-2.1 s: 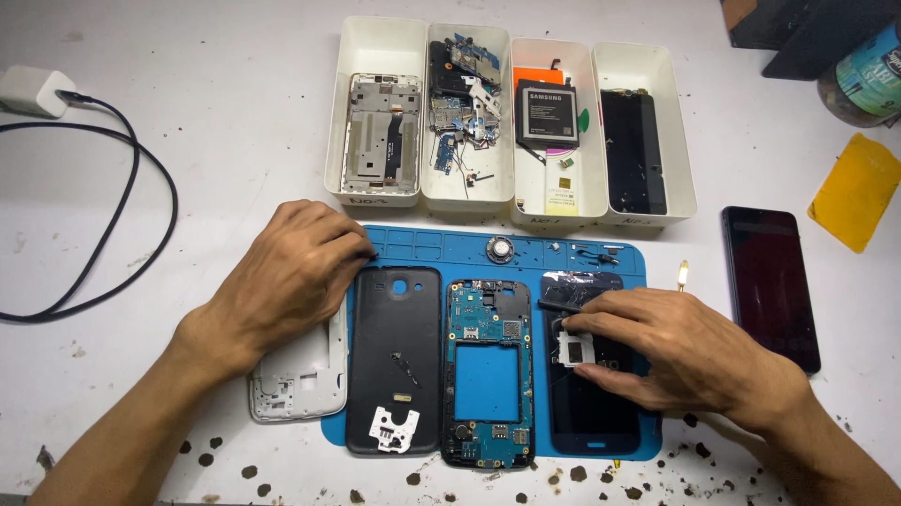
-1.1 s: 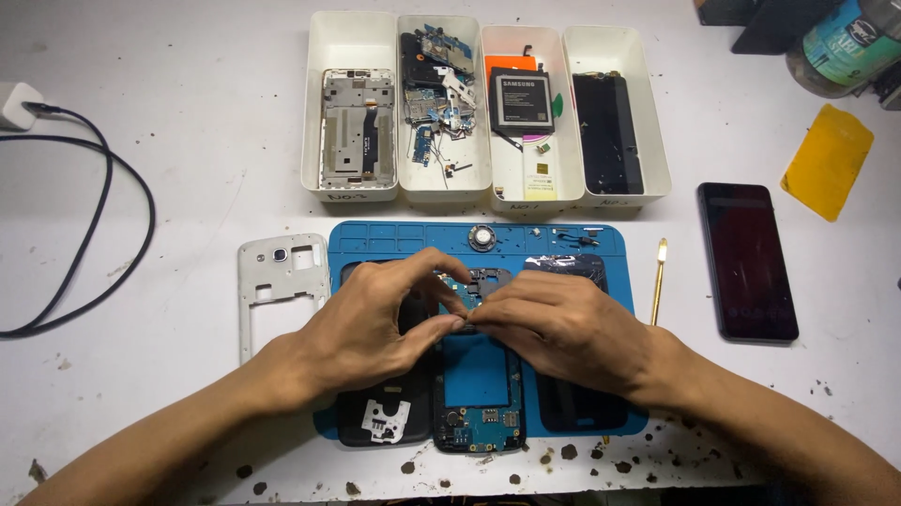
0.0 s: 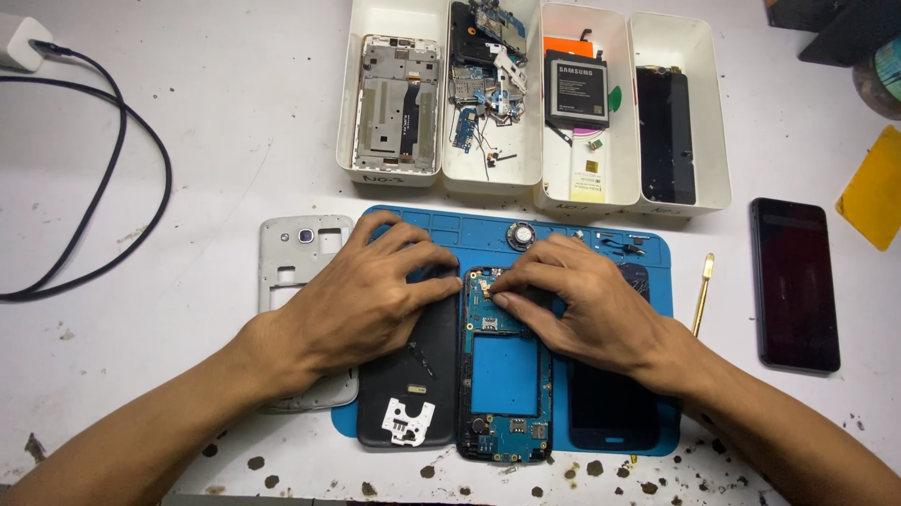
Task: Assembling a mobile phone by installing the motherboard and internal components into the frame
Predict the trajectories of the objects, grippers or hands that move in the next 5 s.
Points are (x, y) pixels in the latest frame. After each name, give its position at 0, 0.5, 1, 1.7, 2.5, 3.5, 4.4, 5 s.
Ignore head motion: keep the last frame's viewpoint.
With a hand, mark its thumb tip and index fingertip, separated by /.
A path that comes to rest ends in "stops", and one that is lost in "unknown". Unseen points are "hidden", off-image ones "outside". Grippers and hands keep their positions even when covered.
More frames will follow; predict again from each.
left hand: (421, 293)/(460, 284) (426, 292)/(460, 283) (427, 292)/(459, 283) (427, 290)/(457, 284) (426, 291)/(458, 283) (439, 311)/(472, 300) (437, 310)/(472, 301) (449, 308)/(471, 297)
right hand: (494, 303)/(494, 290) (499, 275)/(495, 268) (487, 273)/(487, 269) (485, 270)/(491, 270) (497, 267)/(490, 271) (511, 293)/(485, 277) (520, 296)/(489, 271) (676, 272)/(680, 259)

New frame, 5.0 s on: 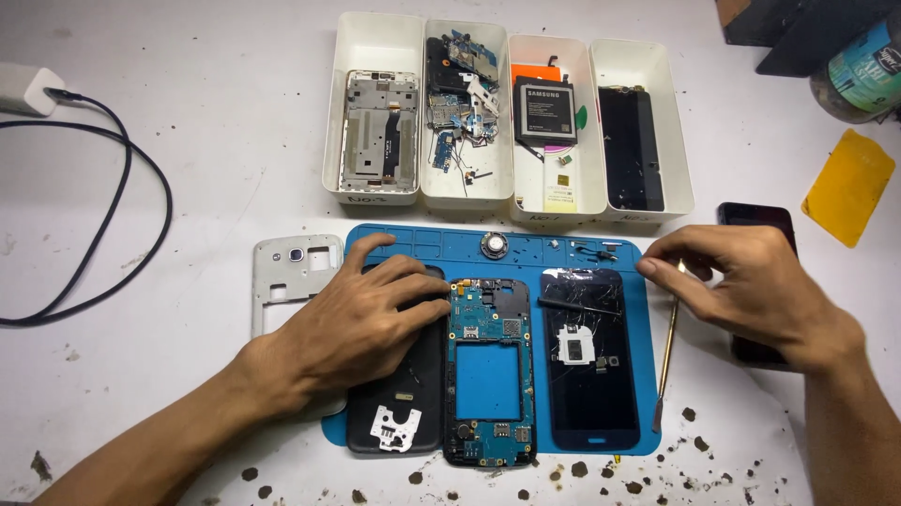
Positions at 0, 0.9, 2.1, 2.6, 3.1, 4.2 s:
left hand: (430, 318)/(450, 306) (461, 340)/(467, 285) (433, 308)/(457, 291) (428, 311)/(461, 293) (401, 307)/(463, 287) (420, 313)/(462, 296)
right hand: (645, 277)/(648, 264) (641, 256)/(630, 258) (630, 255)/(636, 245) stops

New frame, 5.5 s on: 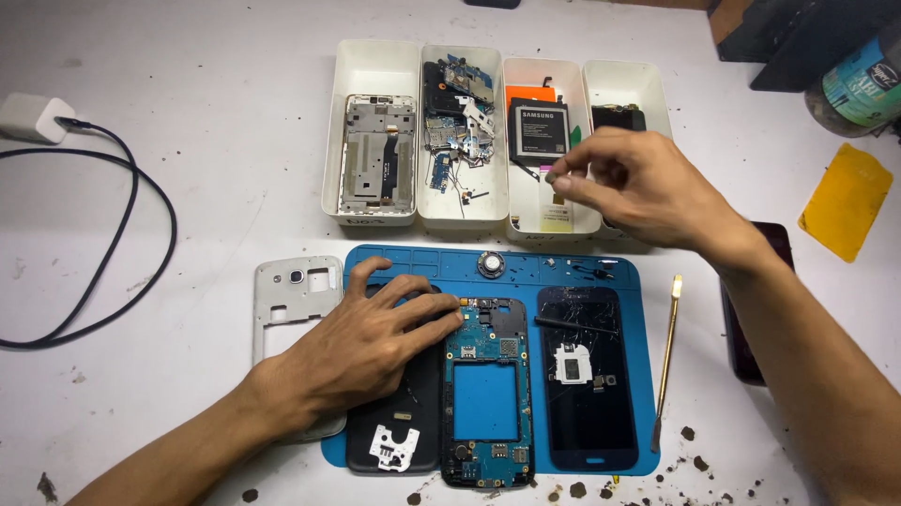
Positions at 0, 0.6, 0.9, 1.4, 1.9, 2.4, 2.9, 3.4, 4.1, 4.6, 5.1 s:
tiny green and silver component: (550, 177) (550, 256) (521, 287) (502, 303) (545, 252) (593, 195) (555, 211) stops
white bin holding a silver phone frame: (373, 132) (373, 132) (373, 132) (373, 132) (373, 132) (373, 132) (373, 132) (376, 133) (374, 116) (376, 114) (375, 124)
left hand: (415, 340)/(459, 318) (412, 337)/(462, 318) (412, 334)/(460, 318) (411, 333)/(459, 319) (415, 335)/(461, 319) (422, 339)/(465, 317) (406, 313)/(448, 284) (379, 216)/(392, 215) (377, 221)/(390, 227) (370, 223)/(387, 228) (373, 218)/(392, 219)
right hand: (559, 188)/(554, 184) (564, 263)/(544, 261) (531, 292)/(516, 280) (513, 307)/(504, 298) (485, 330)/(481, 317) (600, 202)/(601, 193) (619, 221)/(619, 193) (497, 214)/(505, 222) (495, 220)/(506, 235) (494, 224)/(512, 248) (496, 222)/(507, 234)

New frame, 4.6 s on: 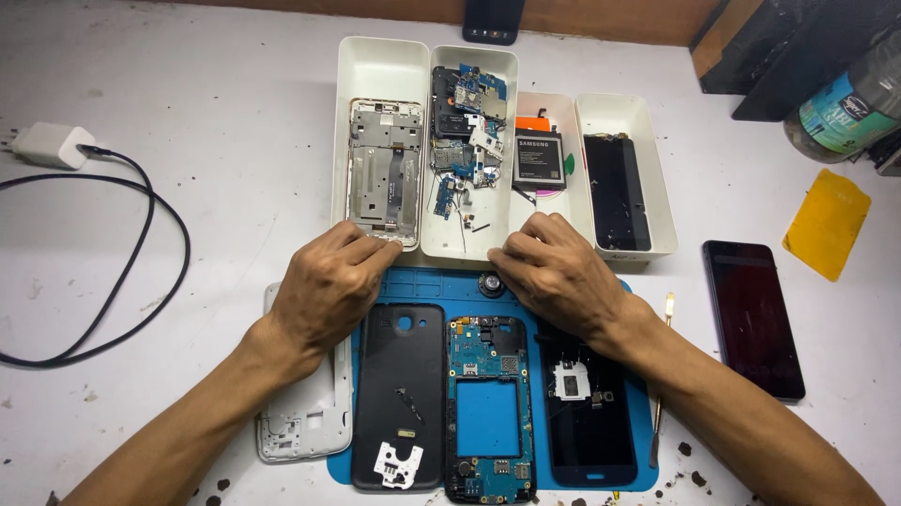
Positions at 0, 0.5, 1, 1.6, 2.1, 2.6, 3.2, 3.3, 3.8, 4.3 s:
small black and silver module with flex cable: hidden hidden hidden hidden (480, 296) (479, 349) stops
white bin holding a silver phone frame: (381, 146) (381, 155) (379, 157) (378, 165) (376, 177) stops
white bin holding circuit board scraps: (470, 155) (465, 164) (462, 170) stops
left hand: (374, 248)/(390, 252) (377, 242)/(395, 244) (380, 241)/(394, 241) (376, 245)/(393, 238) (382, 253)/(398, 232) (443, 332)/(456, 335) (439, 336)/(459, 342) (442, 341)/(462, 345) (447, 342)/(460, 351) (451, 343)/(465, 353)
right hand: (493, 248)/(510, 271) (495, 246)/(505, 258) (491, 249)/(499, 248) (471, 208)/(466, 200) (493, 305)/(486, 291) (496, 338)/(488, 338) (496, 339)/(490, 342) (496, 338)/(490, 341) (488, 335)/(482, 333) (490, 334)/(485, 334)

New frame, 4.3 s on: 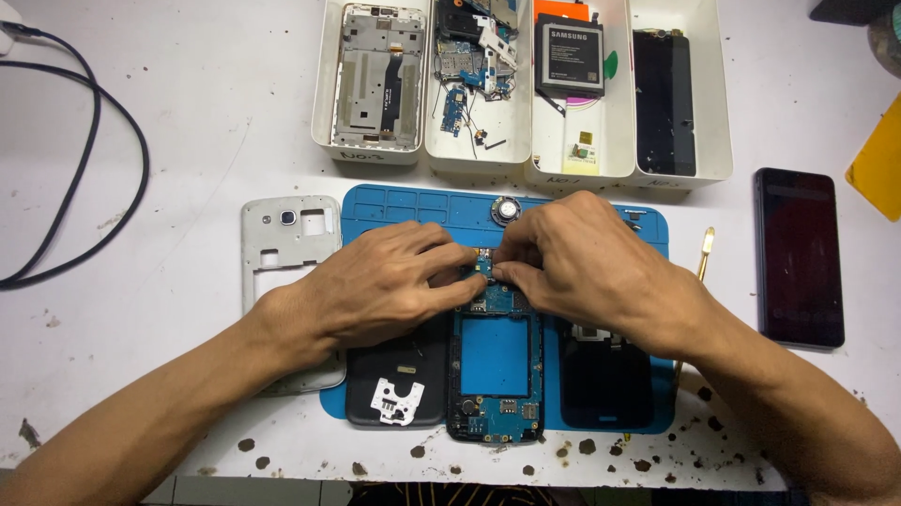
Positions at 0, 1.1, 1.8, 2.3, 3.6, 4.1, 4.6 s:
left hand: (459, 272)/(474, 285) (452, 269)/(470, 279) (434, 258)/(456, 258) (438, 258)/(452, 254) (442, 265)/(473, 258) (436, 263)/(470, 257) (444, 265)/(471, 258)
right hand: (503, 265)/(497, 265) (501, 273)/(501, 270) (497, 278)/(498, 269) (501, 271)/(502, 271) (494, 267)/(511, 271) (496, 264)/(494, 261) (501, 268)/(506, 233)

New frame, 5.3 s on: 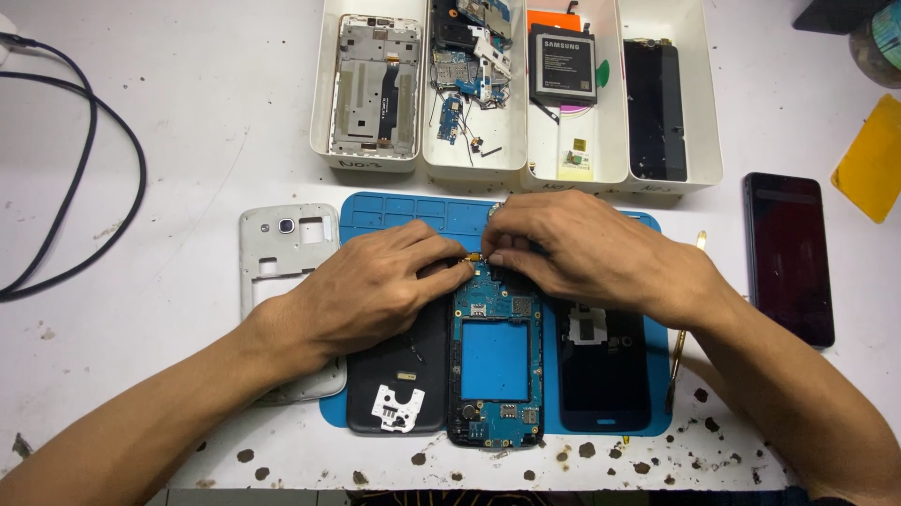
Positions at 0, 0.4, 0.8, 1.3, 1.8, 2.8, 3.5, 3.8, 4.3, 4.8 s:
small black and silver module with flex cable: (508, 248) (517, 238) (528, 227) (529, 197) (518, 261) (537, 224) (507, 265) (496, 277) (505, 263) (537, 221)
left hand: (440, 270)/(469, 263) (439, 272)/(469, 265) (428, 271)/(460, 268) (417, 282)/(461, 279) (426, 262)/(459, 255) (449, 254)/(455, 246) (428, 225)/(433, 212) stops
right hand: (492, 259)/(488, 258) (491, 245)/(497, 251) (525, 216)/(515, 212) (534, 196)/(517, 185) (526, 280)/(518, 242) (548, 239)/(549, 211) (516, 273)/(513, 256) (501, 281)/(498, 268) (512, 274)/(509, 255) (543, 235)/(550, 206)

